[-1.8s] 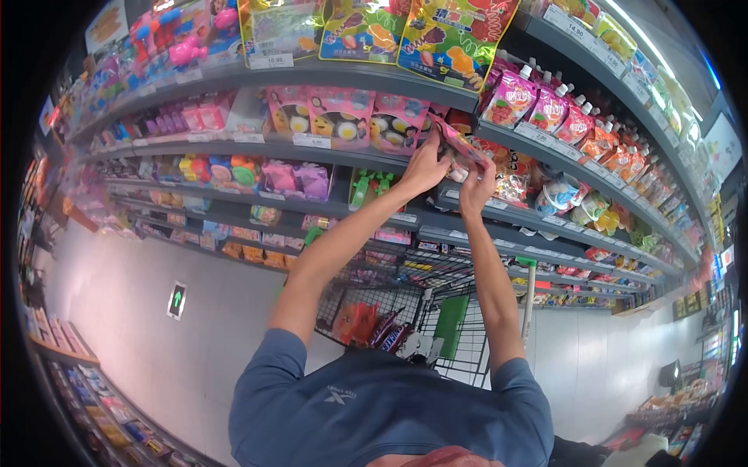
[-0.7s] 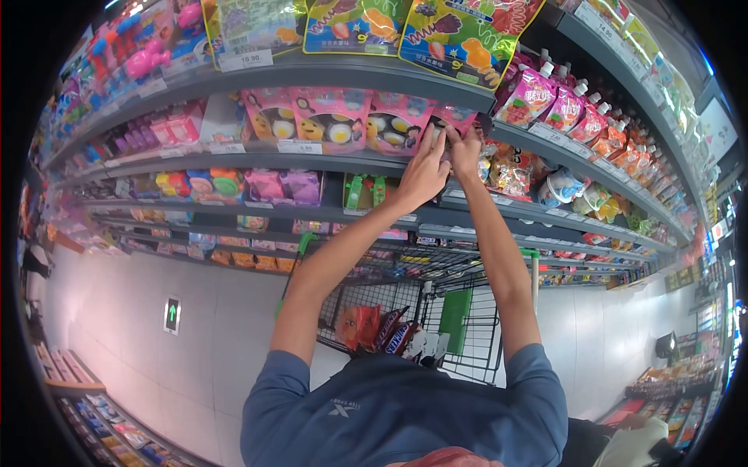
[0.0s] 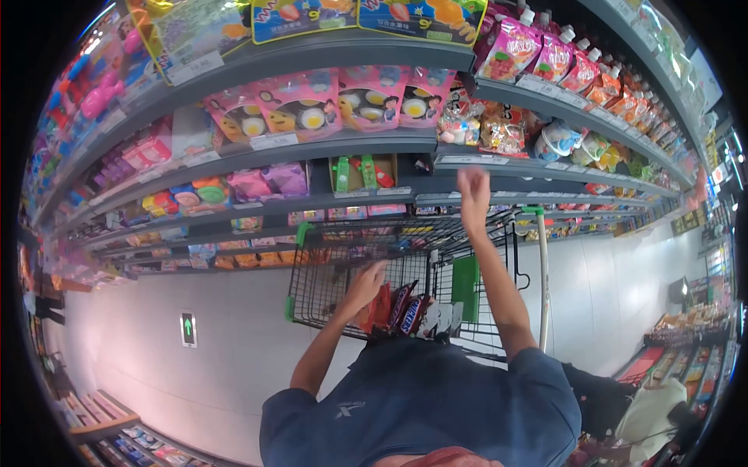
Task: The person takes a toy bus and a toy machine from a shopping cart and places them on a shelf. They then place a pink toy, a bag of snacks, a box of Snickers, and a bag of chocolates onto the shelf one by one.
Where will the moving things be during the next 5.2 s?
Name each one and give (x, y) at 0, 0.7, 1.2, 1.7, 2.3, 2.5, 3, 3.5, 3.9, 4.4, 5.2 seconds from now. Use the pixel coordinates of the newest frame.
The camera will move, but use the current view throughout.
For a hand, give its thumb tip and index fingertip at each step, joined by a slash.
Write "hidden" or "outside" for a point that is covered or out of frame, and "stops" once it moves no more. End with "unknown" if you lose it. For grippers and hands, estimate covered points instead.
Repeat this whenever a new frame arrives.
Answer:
wire shopping cart with green trim: (411, 283) (418, 286) (436, 293) (458, 292) (475, 286) (474, 284) (471, 281) (477, 275) stops
orange-red jelly snack bag: (365, 313) (365, 313) (365, 313) (365, 313) (365, 313) (365, 313) (365, 313) (411, 309) (409, 309) (433, 290) (449, 289)
left hand: (382, 274)/(384, 262) (372, 345)/(369, 338) (389, 355)/(386, 347) (414, 354)/(410, 347) (436, 340)/(430, 332) (439, 337)/(431, 329) (446, 332)/(438, 328) (431, 309)/(425, 308) (432, 304)/(427, 305) (427, 282)/(423, 269) (465, 289)/(464, 285)
right hand: (462, 176)/(467, 170) (435, 343)/(437, 339) (454, 342)/(459, 343) (484, 338)/(487, 338) (502, 326)/(505, 328) (504, 325)/(507, 326) (505, 321)/(506, 318) (438, 310)/(441, 306) (422, 310)/(426, 310) (479, 282)/(470, 279) (484, 289)/(480, 276)

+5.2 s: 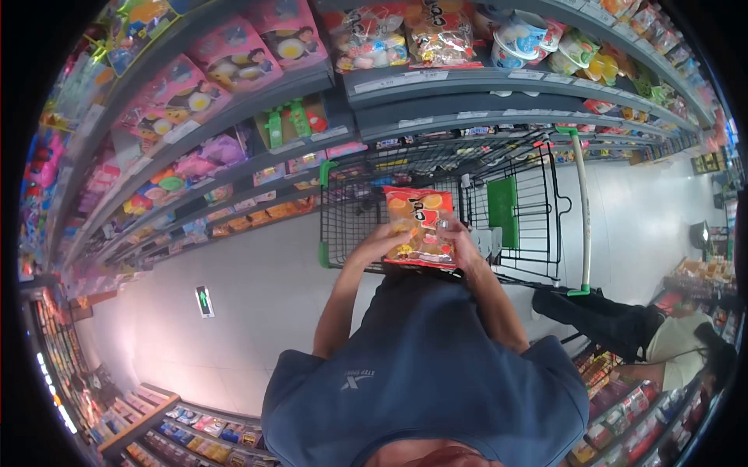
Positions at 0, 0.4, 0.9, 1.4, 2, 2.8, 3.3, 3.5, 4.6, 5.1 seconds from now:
orange-red jelly snack bag: (420, 228) (435, 189) (419, 57) (383, 43) (378, 43) (385, 45) stops
orange-red jelly snack bag: (414, 238) (414, 238) (414, 238) (414, 238) (414, 238) (414, 238) (414, 234) (414, 234) (412, 243) (444, 240)
left hand: (411, 234)/(414, 228) (413, 217)/(407, 197) (386, 68)/(372, 53) (366, 67)/(343, 36) (395, 90)/(382, 59) (420, 263)/(421, 255) (415, 261)/(416, 254) (417, 259)/(418, 252) (413, 244)/(416, 238) (455, 239)/(452, 234)
right hand: (438, 231)/(435, 216) (452, 205)/(454, 180) (441, 55)/(439, 43) (398, 44)/(400, 38) (412, 58)/(417, 43) (438, 257)/(442, 253) (439, 258)/(441, 257) (439, 257)/(441, 257) (455, 265)/(457, 253) (451, 266)/(454, 234)

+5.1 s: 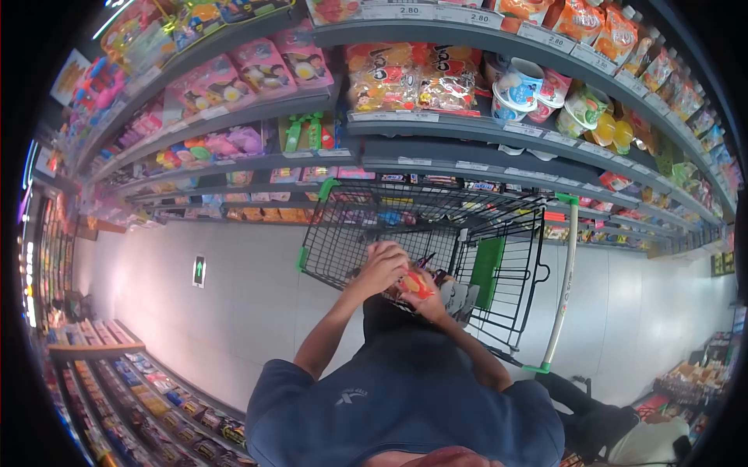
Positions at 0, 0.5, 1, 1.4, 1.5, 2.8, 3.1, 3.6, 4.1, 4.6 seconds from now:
orange-red jelly snack bag: (407, 277) (456, 262) (449, 259) (466, 195) (469, 172) (463, 81) (462, 88) stops
left hand: (405, 273)/(404, 267) (424, 266)/(422, 254) (430, 269)/(433, 257) (440, 217)/(437, 201) (443, 193)/(437, 175) (446, 148)/(443, 117) (391, 275)/(388, 262) (393, 315)/(385, 297) (395, 317)/(387, 301) (409, 328)/(400, 311)
right hand: (402, 301)/(415, 272) (461, 274)/(462, 261) (455, 276)/(460, 263) (470, 221)/(483, 200) (474, 197)/(488, 176) (457, 150)/(474, 120) (463, 288)/(469, 270) (459, 329)/(460, 327) (465, 330)/(470, 330) (482, 337)/(485, 336)

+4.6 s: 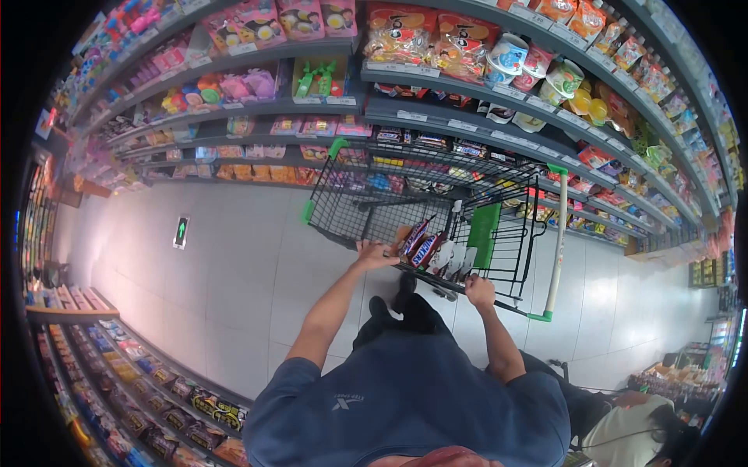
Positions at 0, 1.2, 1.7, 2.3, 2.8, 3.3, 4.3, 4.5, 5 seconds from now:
wire shopping cart with green trim: (430, 215) (468, 226) (477, 227) (471, 217) (461, 210) stops
brown Snickers bag: (415, 237) (415, 237) (415, 237) (415, 237) (415, 237) (415, 237) (444, 237) (441, 229) (452, 204)
left hand: (399, 264)/(389, 250) (423, 271)/(412, 259) (433, 273)/(421, 262) (437, 267)/(421, 259) (424, 255)/(420, 251) (422, 238)/(418, 237) (422, 231)/(419, 233) (426, 214)/(425, 212) (421, 192)/(425, 186)
right hand: (469, 279)/(472, 280) (491, 283)/(493, 283) (502, 284)/(504, 284) (503, 280)/(504, 280) (505, 280)/(508, 284) (504, 276)/(505, 276) (443, 234)/(441, 238) (452, 225)/(449, 226) (480, 184)/(466, 184)

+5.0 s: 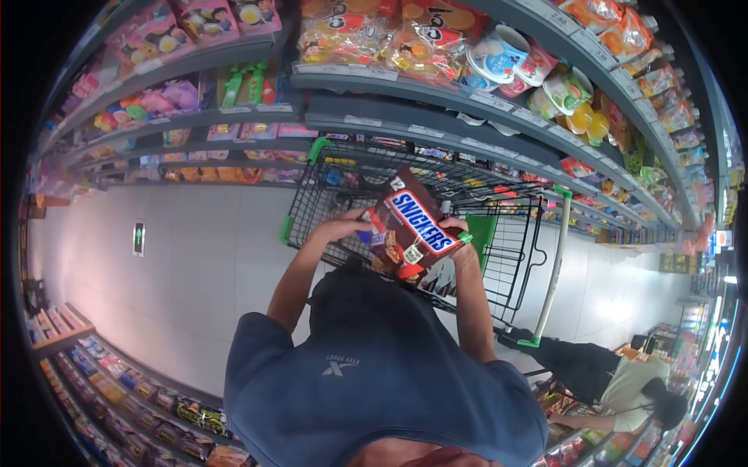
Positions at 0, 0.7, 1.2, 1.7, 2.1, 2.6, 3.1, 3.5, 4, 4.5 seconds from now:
brown Snickers bag: (410, 229) (382, 222) (366, 125) (359, 107) (353, 109) (350, 104) stops
brown Snickers bag: (413, 265) (413, 265) (413, 265) (413, 265) (413, 265) (415, 261) (414, 263) (412, 262) (410, 250) (415, 237)
left hand: (372, 225)/(377, 212) (350, 223)/(353, 225) (331, 123)/(328, 124) (326, 88)/(318, 79) (321, 106)/(307, 92) (370, 265)/(371, 261) (386, 256)/(384, 256) (376, 260)/(373, 257) (381, 243)/(380, 234) (392, 228)/(396, 225)
right hand: (443, 222)/(425, 219) (408, 227)/(403, 222) (390, 118)/(391, 112) (387, 81)/(388, 77) (375, 106)/(378, 101) (419, 258)/(419, 255) (416, 275)/(425, 278) (409, 277)/(414, 283) (422, 254)/(415, 253) (461, 222)/(443, 219)

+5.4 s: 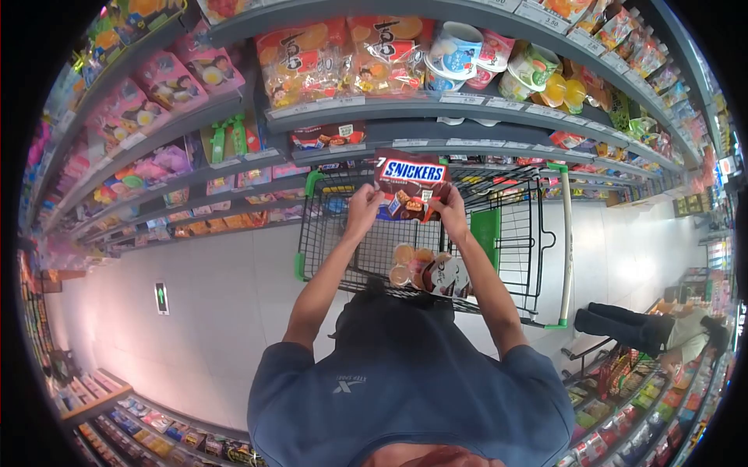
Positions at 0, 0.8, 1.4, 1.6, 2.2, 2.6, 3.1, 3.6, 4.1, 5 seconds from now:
wire shopping cart with green trim: (428, 236) (428, 236) (428, 236) (428, 236) (435, 234) (440, 236) (452, 244) (472, 238) (478, 237) (485, 237)
brown Snickers bag: (410, 188) (411, 129) (403, 125) stops
left hand: (383, 193)/(376, 200) (389, 118)/(382, 112) (389, 193)/(391, 189) (376, 266)/(376, 267) (374, 279)/(371, 281) (372, 285)/(369, 284) (394, 293)/(389, 295) (427, 288)/(422, 288) (442, 277)/(434, 279) (451, 270)/(445, 273)
right hand: (431, 200)/(436, 187) (432, 108)/(433, 108) (447, 172)/(451, 163) (456, 254)/(456, 253) (458, 299)/(464, 300) (465, 308)/(470, 308) (487, 307)/(491, 308) (514, 293)/(514, 293) (523, 284)/(523, 286) (520, 284)/(522, 281)

